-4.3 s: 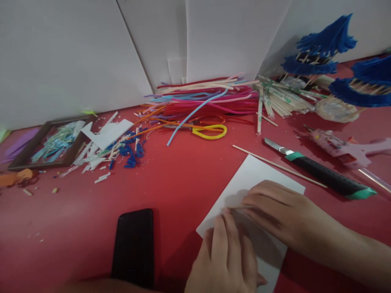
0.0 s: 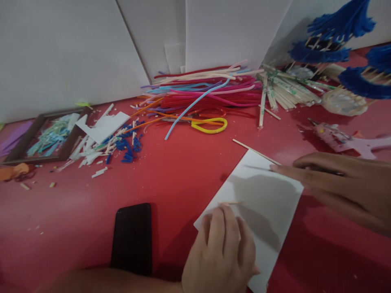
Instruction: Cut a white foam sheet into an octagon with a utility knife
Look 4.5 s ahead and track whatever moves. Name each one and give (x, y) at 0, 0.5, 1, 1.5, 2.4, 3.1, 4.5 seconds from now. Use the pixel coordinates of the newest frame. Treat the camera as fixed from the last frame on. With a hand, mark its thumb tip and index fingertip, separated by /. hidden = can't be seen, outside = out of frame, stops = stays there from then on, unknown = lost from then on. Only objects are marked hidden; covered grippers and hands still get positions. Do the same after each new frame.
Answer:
white foam sheet: (252, 213) (252, 213) (246, 218) (237, 207) (239, 212) stops
short wooden stick: (231, 203) (224, 206) (217, 209) (223, 209) (235, 208) stops
black and green utility knife: hidden (310, 172) (314, 165) (320, 169) stops
left hand: (257, 257)/(239, 220) (223, 237)/(223, 208) (206, 256)/(236, 185) (228, 272)/(226, 187) (232, 258)/(219, 197) (248, 251)/(245, 231) (249, 248)/(240, 230)

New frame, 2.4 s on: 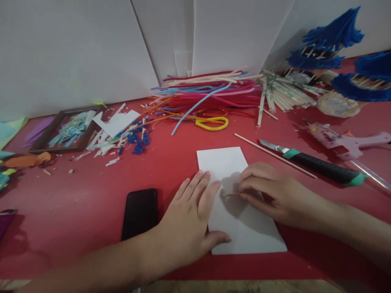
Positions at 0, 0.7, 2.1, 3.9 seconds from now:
left hand: (228, 239)/(218, 184) (242, 229)/(241, 214) (243, 227)/(236, 212) (246, 231)/(235, 212)
right hand: (243, 189)/(242, 196) (238, 191)/(239, 199) (242, 189)/(237, 195) (288, 150)/(291, 145)

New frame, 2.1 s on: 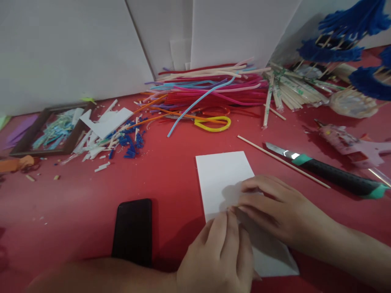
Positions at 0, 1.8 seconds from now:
right hand: (246, 202)/(240, 207) (296, 155)/(298, 148)

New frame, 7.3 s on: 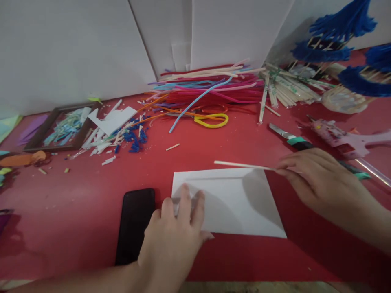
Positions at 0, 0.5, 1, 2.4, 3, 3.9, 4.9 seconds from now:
white foam sheet: (226, 202) (222, 197) (217, 201) stops
long wooden skewer: (258, 167) (253, 188) (243, 189) (239, 188) stops
left hand: (197, 228)/(201, 192) (229, 237)/(219, 169) (221, 235)/(217, 176) (223, 213)/(227, 205) stops
right hand: (280, 169)/(277, 172) (273, 184)/(265, 180) (271, 188)/(259, 190) (290, 193)/(267, 197) (291, 192)/(268, 193) (290, 194)/(267, 195) (301, 173)/(288, 170)

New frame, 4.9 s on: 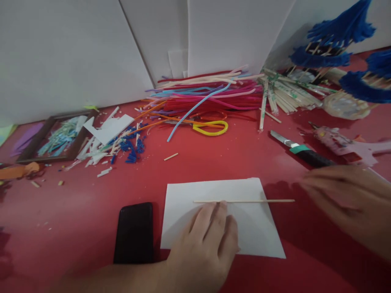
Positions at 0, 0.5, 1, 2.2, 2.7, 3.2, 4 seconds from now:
black and green utility knife: (318, 161) (322, 165) hidden (248, 198) hidden hidden (252, 199)
right hand: (308, 185)/(295, 182) (309, 167)/(293, 167) unknown

